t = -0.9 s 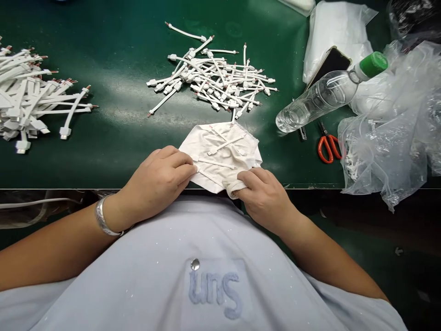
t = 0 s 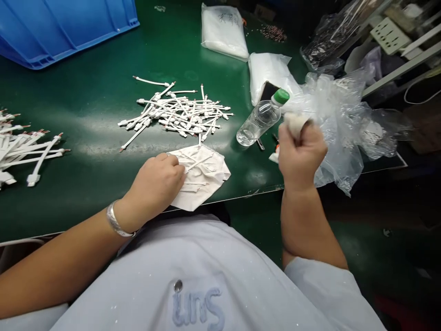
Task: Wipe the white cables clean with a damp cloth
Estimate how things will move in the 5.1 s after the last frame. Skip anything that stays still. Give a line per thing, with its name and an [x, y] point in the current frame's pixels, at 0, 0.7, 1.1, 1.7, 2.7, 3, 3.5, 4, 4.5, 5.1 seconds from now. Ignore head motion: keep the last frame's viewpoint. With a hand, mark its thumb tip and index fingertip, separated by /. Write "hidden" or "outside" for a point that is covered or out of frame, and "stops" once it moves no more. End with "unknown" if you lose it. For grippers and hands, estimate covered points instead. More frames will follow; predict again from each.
small off-white wiping rag: [295, 126] [278, 143] [299, 100] [250, 120] [206, 169] [198, 171] [202, 169] [226, 157] [210, 162] [195, 151]
clear bottle with green cap: [262, 119] [276, 122] [256, 115] [244, 110] stops
right hand: [281, 129]/[278, 124] [304, 108]/[294, 111] [281, 97]/[279, 92] [241, 129]/[234, 128] [208, 173]/[205, 179] [202, 177]/[200, 182] [210, 175]/[204, 177] [229, 164]/[221, 169] [214, 170]/[206, 171] [199, 158]/[195, 159]

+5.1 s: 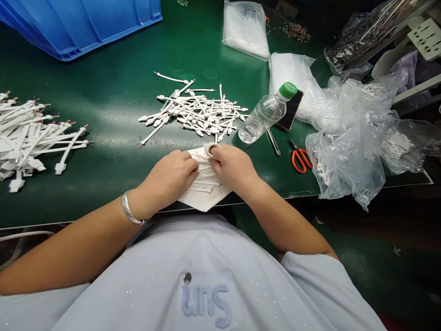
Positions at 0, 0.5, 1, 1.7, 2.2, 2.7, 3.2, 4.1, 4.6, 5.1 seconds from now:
small off-white wiping rag: [211, 151] [249, 127] [266, 167] [222, 162] [214, 181] [221, 165] [212, 163] [222, 165] [228, 164] [348, 75]
small bunch of white cables: [205, 174] [206, 176] [199, 183] stops
short white cable: hidden [236, 132] [249, 161] [213, 144] [217, 148] [208, 164] [204, 162] [210, 161] stops
left hand: [196, 170]/[194, 175] [192, 171]/[192, 174] [194, 179]/[195, 171] [206, 148]/[203, 149] [204, 156]/[203, 153] [199, 164]/[199, 165] stops
right hand: [215, 158]/[210, 159] [241, 140]/[239, 130] [263, 160]/[267, 152] [221, 174]/[218, 174] [224, 187]/[214, 191] [230, 174]/[218, 177] [219, 174]/[215, 178] [229, 170]/[224, 175] [236, 171]/[227, 174] [311, 79]/[315, 89]

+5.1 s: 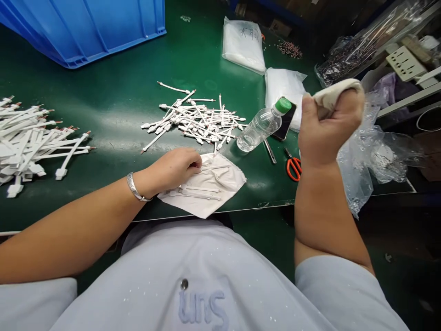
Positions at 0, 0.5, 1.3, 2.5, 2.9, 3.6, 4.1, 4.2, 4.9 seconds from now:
small off-white wiping rag: [336, 95] [307, 111] [320, 124] [209, 175] [210, 176] [211, 179] [215, 183] [210, 179] [209, 176]
clear bottle with green cap: [263, 126] [266, 128] [273, 137] [263, 130] stops
short white cable: [212, 168] [212, 169] [212, 177] [202, 175] stops
right hand: [304, 97]/[307, 105] [289, 109]/[296, 108] [302, 124]/[311, 120] [215, 180]/[213, 187] [216, 179]/[217, 188] [215, 181]/[214, 189] [221, 183]/[221, 193] [215, 182]/[215, 191] [216, 181]/[217, 189]

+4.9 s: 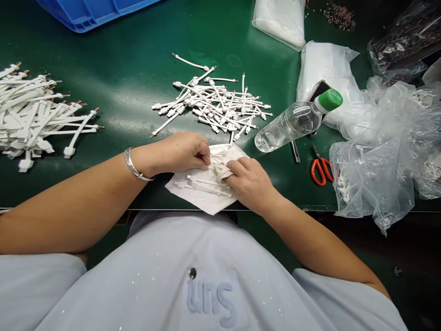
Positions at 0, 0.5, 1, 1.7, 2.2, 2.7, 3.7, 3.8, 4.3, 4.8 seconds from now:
small off-white wiping rag: [221, 169] [241, 175] [236, 180] [233, 181] [217, 173] [230, 180] [209, 173] [213, 175] [206, 170] [207, 174]
large white cloth: [209, 178] [209, 178] [209, 178] [210, 173] [215, 169] stops
short white cable: [213, 166] [222, 168] [221, 173] [218, 128] hidden hidden hidden hidden hidden hidden
left hand: [205, 165]/[206, 167] [206, 164]/[206, 168] [208, 167]/[211, 172] [210, 131]/[212, 128] [203, 172]/[203, 172] [192, 176]/[200, 173] [191, 179]/[195, 174] [192, 179]/[195, 174] [195, 181]/[196, 171] [194, 182]/[198, 172]
right hand: [227, 175]/[228, 184] [245, 180]/[241, 185] [240, 183]/[229, 184] [239, 184]/[227, 184] [224, 180]/[218, 183] [240, 183]/[231, 188] [212, 174]/[213, 180] [215, 174]/[215, 180] [208, 173]/[210, 181] [209, 176]/[208, 179]

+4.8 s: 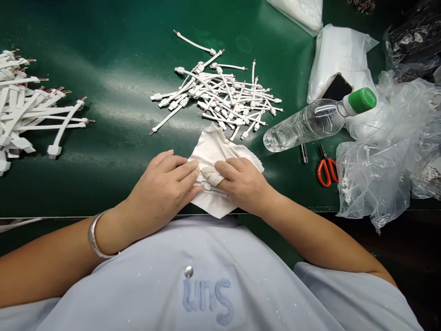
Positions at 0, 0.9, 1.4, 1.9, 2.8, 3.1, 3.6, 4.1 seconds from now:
small off-white wiping rag: [212, 176] [351, 130] [411, 87] [320, 156] [255, 152] [211, 169] [212, 167] [254, 165]
clear bottle with green cap: [316, 122] [316, 122] [316, 122] [355, 123] [325, 125] stops
small bunch of white cables: [208, 184] [216, 179] [216, 179] [216, 179] [216, 179] [206, 178] [206, 177] [217, 178]
right hand: [216, 178]/[213, 180] [329, 136]/[321, 120] [348, 102]/[368, 84] [379, 114]/[343, 110] [261, 160]/[249, 158] [217, 176]/[215, 183] [218, 172]/[218, 180] [259, 175]/[248, 178]

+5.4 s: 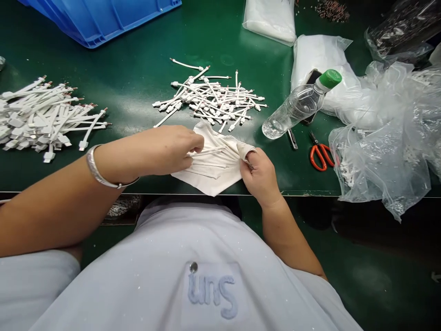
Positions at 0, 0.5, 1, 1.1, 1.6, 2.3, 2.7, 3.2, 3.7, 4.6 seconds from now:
small bunch of white cables: [210, 159] [215, 159] [213, 158] [215, 159] [214, 162] [201, 158] [33, 83] hidden hidden hidden
curved short white cable: [187, 65] [187, 65] [187, 65] [187, 65] [187, 65] [187, 65] [187, 65] [187, 65] [194, 67] [175, 66]
left hand: [189, 158]/[194, 157] [193, 167]/[194, 164] [188, 160]/[192, 163] [191, 162]/[196, 162] [191, 168]/[194, 170] [177, 160]/[180, 169] [13, 94]/[21, 108] [161, 58]/[164, 60] [196, 66]/[189, 64] [186, 65]/[181, 59]
right hand: [244, 161]/[236, 152] [232, 164]/[232, 164] [236, 166]/[230, 162] [235, 166]/[230, 162] [234, 166]/[230, 160] [233, 165]/[228, 153] [234, 164]/[228, 154] [236, 163]/[228, 157] [239, 162]/[228, 154] [240, 161]/[227, 150]

